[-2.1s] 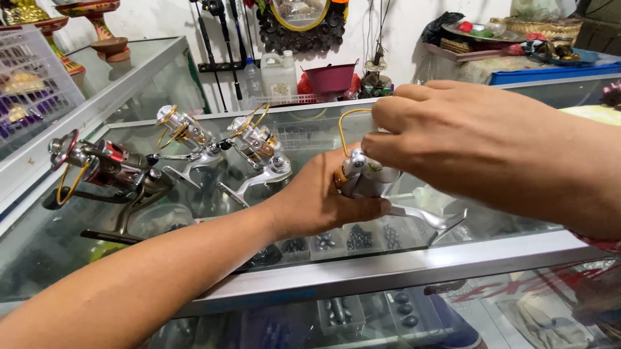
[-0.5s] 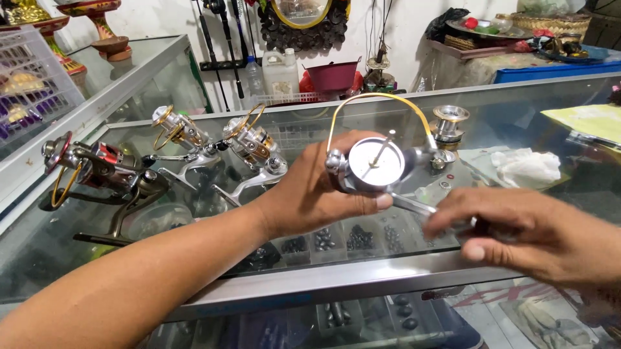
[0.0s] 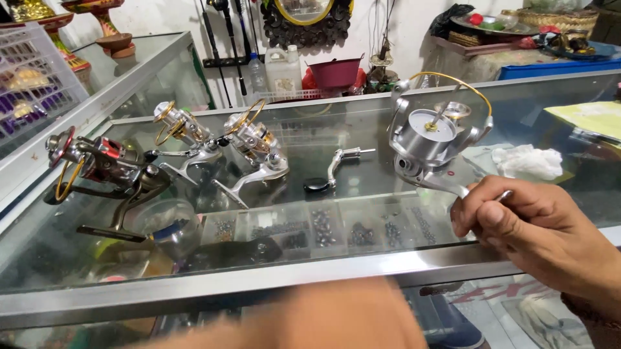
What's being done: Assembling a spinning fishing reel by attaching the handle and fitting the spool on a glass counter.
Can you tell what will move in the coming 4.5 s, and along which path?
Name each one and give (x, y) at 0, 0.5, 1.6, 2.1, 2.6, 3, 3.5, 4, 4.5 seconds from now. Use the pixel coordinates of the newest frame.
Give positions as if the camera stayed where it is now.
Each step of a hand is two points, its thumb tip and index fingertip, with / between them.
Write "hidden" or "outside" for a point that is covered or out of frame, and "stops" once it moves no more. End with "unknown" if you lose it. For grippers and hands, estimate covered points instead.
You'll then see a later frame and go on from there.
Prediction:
silver spinning reel body with gold bail: (428, 140) (423, 145) (413, 152) (381, 163) (376, 165) (373, 165) (370, 159) stops
left hand: (382, 262)/(362, 243) outside (365, 171)/(369, 141) (380, 193)/(390, 140) (381, 192)/(376, 153) (378, 194)/(373, 149) (378, 185)/(369, 144) stops
right hand: (483, 207)/(464, 227) (472, 204)/(458, 235) (456, 215)/(440, 239) (456, 234)/(422, 229) (466, 144)/(454, 146) (460, 158)/(441, 153) (458, 180)/(449, 184) (450, 183)/(448, 185) (449, 184)/(437, 179)

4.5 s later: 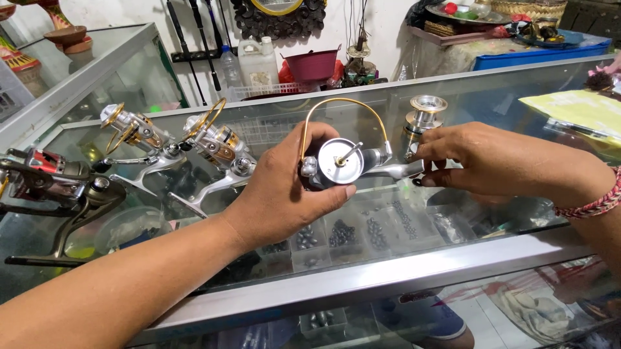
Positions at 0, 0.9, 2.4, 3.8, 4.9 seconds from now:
silver spinning reel body with gold bail: (341, 163) (342, 163) (355, 165) (370, 159) (369, 157)
small dark metal washer: (417, 181) (421, 185) (419, 214) hidden hidden
left hand: (352, 192)/(340, 147) (352, 193)/(340, 147) (362, 200)/(362, 154) (430, 241)/(432, 238) (416, 243)/(412, 244)
right hand: (425, 182)/(413, 176) (424, 187)/(416, 184) (436, 205)/(410, 182) (447, 199)/(437, 210) (446, 197)/(435, 210)

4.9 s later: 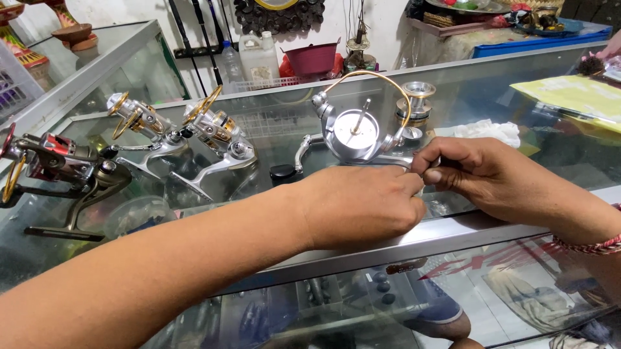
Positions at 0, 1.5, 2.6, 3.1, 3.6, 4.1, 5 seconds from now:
silver spinning reel body with gold bail: (354, 136) (360, 136) (358, 131) (349, 150) (329, 134) (326, 127) (324, 121)
small dark metal washer: hidden hidden (363, 115) (353, 145) (334, 129) (330, 121) (331, 113)
left hand: (396, 212)/(393, 215) (369, 88)/(372, 101) (352, 134)/(361, 82) (351, 187)/(354, 135) (337, 163)/(324, 121) (339, 155)/(323, 115) (340, 150)/(321, 109)
right hand: (425, 171)/(416, 184) (425, 170)/(412, 180) (426, 172)/(414, 183) (424, 184)/(410, 185) (438, 109)/(422, 111) (404, 149)/(402, 147) (416, 128)/(411, 125)

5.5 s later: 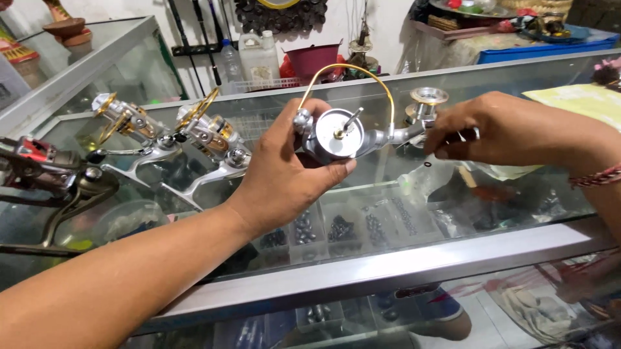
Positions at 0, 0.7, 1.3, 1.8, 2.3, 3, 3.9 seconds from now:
silver spinning reel body with gold bail: (339, 136) (343, 144) (343, 146) (340, 145) (341, 148) (340, 148) (338, 143)
small dark metal washer: (345, 128) (354, 134) (355, 137) (355, 138) (354, 140) hidden (349, 130)
small red washer: (427, 164) (415, 142) (399, 109) (373, 117) (369, 125) hidden (350, 129)
right hand: (442, 155)/(429, 158) (433, 147)/(425, 145) (399, 106)/(397, 103) (374, 115)/(370, 109) (373, 117)/(369, 116) (366, 139)/(353, 137) (431, 139)/(409, 130)

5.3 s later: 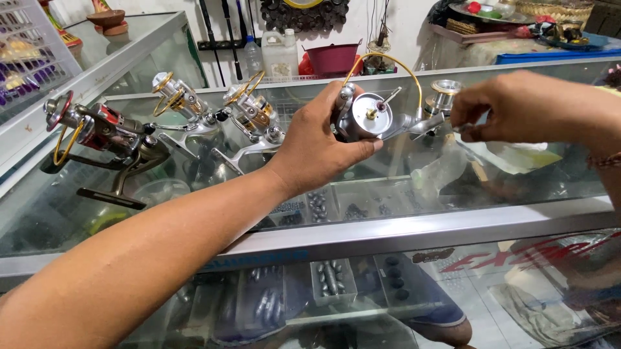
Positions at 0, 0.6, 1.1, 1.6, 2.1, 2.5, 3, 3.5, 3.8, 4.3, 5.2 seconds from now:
silver spinning reel body with gold bail: (370, 117) (368, 117) (368, 119) (367, 127) (365, 128) (363, 124) (364, 130) (364, 134) (364, 134) (360, 140) (367, 142)
silver and gold spool: (441, 98) (447, 95) (449, 26) (405, 58) (393, 64) (388, 69) (381, 103) (383, 111) (384, 106) (375, 123) (387, 128)
round silver drag knob: (464, 129) (456, 141) stops
left hand: (382, 147)/(364, 101) (379, 147)/(362, 100) (380, 147)/(365, 102) (380, 143)/(362, 108) (380, 139)/(366, 103) (379, 136)/(361, 104) (382, 155)/(367, 112) (375, 161)/(374, 103) (378, 160)/(368, 104) (386, 168)/(378, 100) (375, 174)/(380, 122)
right hand: (469, 138)/(460, 130) (431, 105)/(431, 75) (473, 3)/(467, 10) (413, 23)/(371, 32) (398, 25)/(360, 45) (391, 31)/(362, 40) (431, 101)/(374, 65) (429, 109)/(370, 76) (402, 118)/(391, 68) (414, 135)/(366, 99) (467, 119)/(453, 110)

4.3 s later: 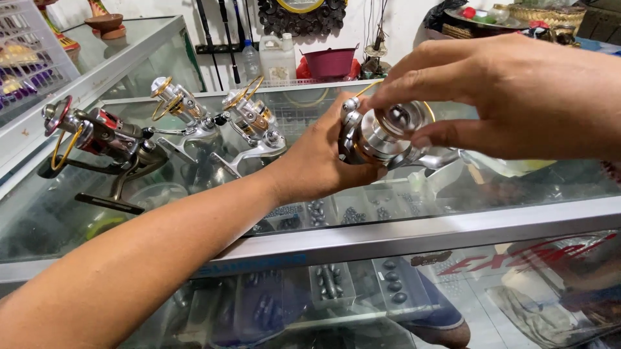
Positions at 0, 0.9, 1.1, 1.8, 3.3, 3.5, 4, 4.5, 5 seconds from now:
round silver drag knob: (458, 145) (458, 145) (453, 144) (462, 130) (396, 124) (394, 123) (397, 124) (392, 129) (391, 127)
left hand: (389, 173)/(381, 105) (378, 178)/(383, 126) (378, 178)/(379, 129) (380, 178)/(385, 131) (377, 176)/(371, 132) (377, 174)/(371, 134) (376, 172)/(369, 135) (374, 171)/(367, 135) (376, 173)/(372, 128)
right hand: (417, 140)/(369, 104) (467, 123)/(453, 114) (457, 152)/(443, 139) (455, 147)/(442, 129) (434, 112)/(396, 108) (422, 123)/(395, 112) (421, 123)/(401, 123) (421, 98)/(386, 106) (386, 96)/(377, 87)

